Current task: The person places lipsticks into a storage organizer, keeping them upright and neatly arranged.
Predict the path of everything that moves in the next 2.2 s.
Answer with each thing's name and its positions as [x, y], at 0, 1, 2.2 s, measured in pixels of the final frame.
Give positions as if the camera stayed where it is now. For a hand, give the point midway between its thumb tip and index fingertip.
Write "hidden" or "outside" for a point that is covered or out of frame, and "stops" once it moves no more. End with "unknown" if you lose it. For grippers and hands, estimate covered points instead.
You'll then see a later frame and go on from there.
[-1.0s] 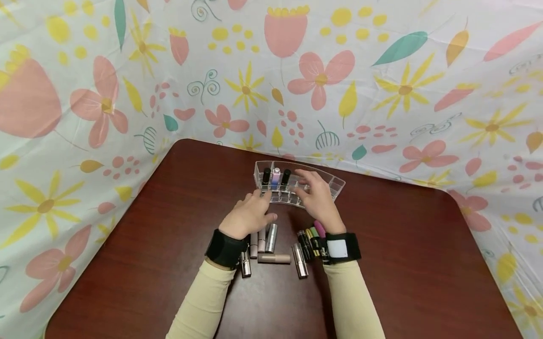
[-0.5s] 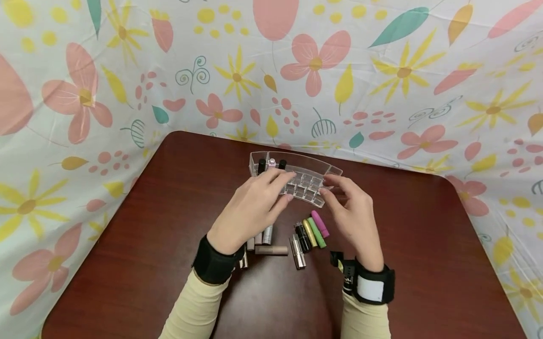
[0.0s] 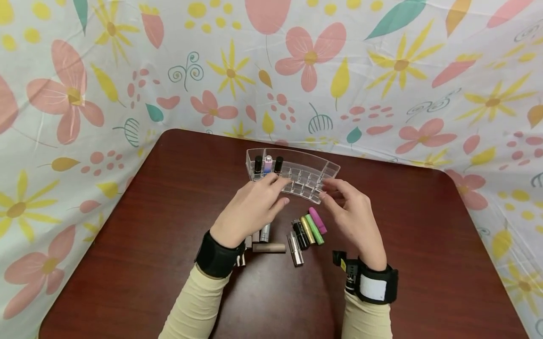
silver lipstick with clear cap: [241, 259] hidden [233, 216]
left hand: [298, 191] [244, 248] [238, 221]
right hand: [330, 188] [246, 216] [248, 211]

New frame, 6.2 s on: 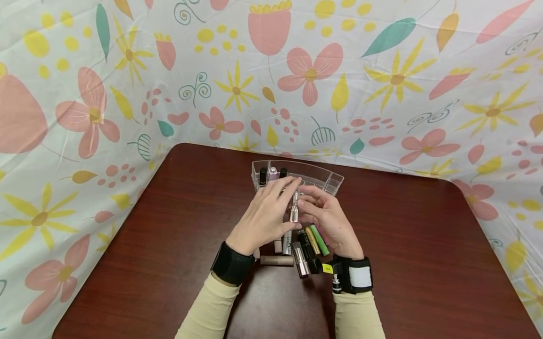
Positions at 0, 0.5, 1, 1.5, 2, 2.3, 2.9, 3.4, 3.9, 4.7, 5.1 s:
silver lipstick with clear cap: [294, 206] [294, 210] [294, 210] [293, 210] [293, 210] [294, 211] [296, 178] [292, 176] stops
left hand: [308, 203] [309, 205] [310, 206] [308, 206] [307, 208] [303, 211] [289, 211] [288, 213] [288, 214] [289, 214] [292, 204]
right hand: [305, 194] [301, 198] [301, 196] [301, 198] [300, 198] [303, 200] [303, 171] [301, 169] [297, 174] [300, 173] [315, 177]

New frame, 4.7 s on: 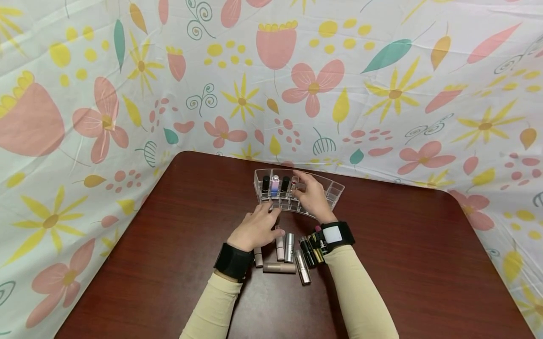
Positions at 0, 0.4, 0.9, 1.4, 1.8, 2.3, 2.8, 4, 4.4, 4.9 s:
pink ombre lipstick tube: [258, 257] [258, 257] [258, 257] [258, 257] [258, 257] [258, 257] [261, 244] [318, 205] [344, 202] [340, 201]
left hand: [291, 220] [295, 210] [300, 198] [301, 207] [271, 226] [264, 245] [262, 251] [301, 205] [308, 210] [307, 210]
right hand: [302, 180] [317, 184] [334, 197] [328, 202] [282, 209] [263, 227] [261, 239] [316, 203] [333, 212] [333, 214]

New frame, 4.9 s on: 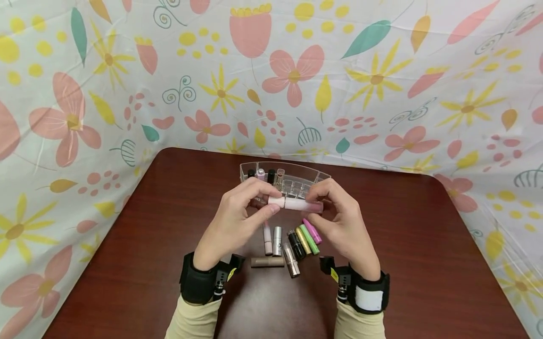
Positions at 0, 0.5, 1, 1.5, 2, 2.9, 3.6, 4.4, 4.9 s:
pink ombre lipstick tube: [295, 204] [289, 204] [284, 204] [286, 197] [284, 198] [289, 195] [278, 207] [276, 210] [278, 206]
left hand: [288, 205] [287, 204] [287, 203] [287, 201] [286, 200] [291, 212] [304, 206] stops
right hand: [314, 208] [319, 214] [315, 203] [318, 204] [317, 204] [323, 190] [308, 185] [294, 194] [294, 196]

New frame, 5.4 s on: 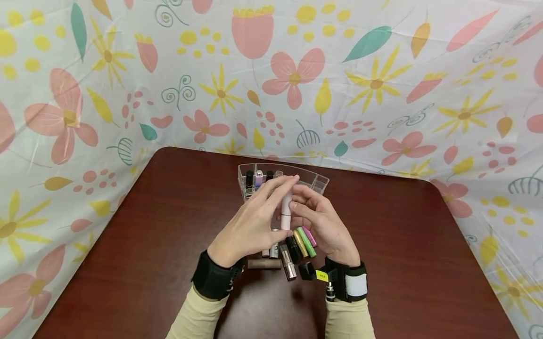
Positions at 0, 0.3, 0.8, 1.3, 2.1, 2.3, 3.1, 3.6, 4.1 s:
pink ombre lipstick tube: [286, 210] [285, 209] [282, 211] [283, 212] [292, 173] [290, 176] [289, 180] stops
left hand: [303, 206] [302, 206] [300, 200] [301, 204] [277, 211] [275, 211] [274, 213] [276, 214] [278, 196]
right hand: [294, 196] [293, 195] [292, 196] [294, 194] [301, 163] [297, 168] [296, 175] [301, 176] [338, 190]

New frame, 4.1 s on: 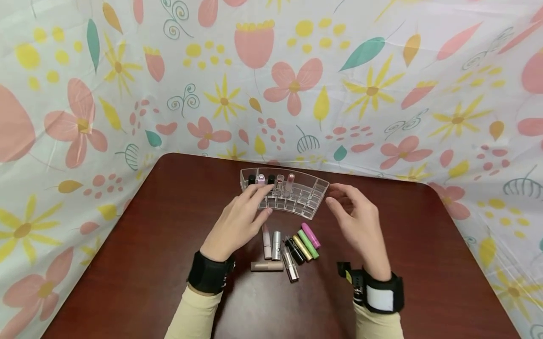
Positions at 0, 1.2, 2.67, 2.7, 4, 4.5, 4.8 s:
pink ombre lipstick tube: [266, 242] [266, 242] [266, 240] [266, 240] [298, 209] [295, 205] [294, 204]
left hand: [280, 198] [280, 206] [275, 252] [274, 252] [291, 206] stops
right hand: [337, 192] [332, 204] [270, 235] [269, 235] [318, 209] stops

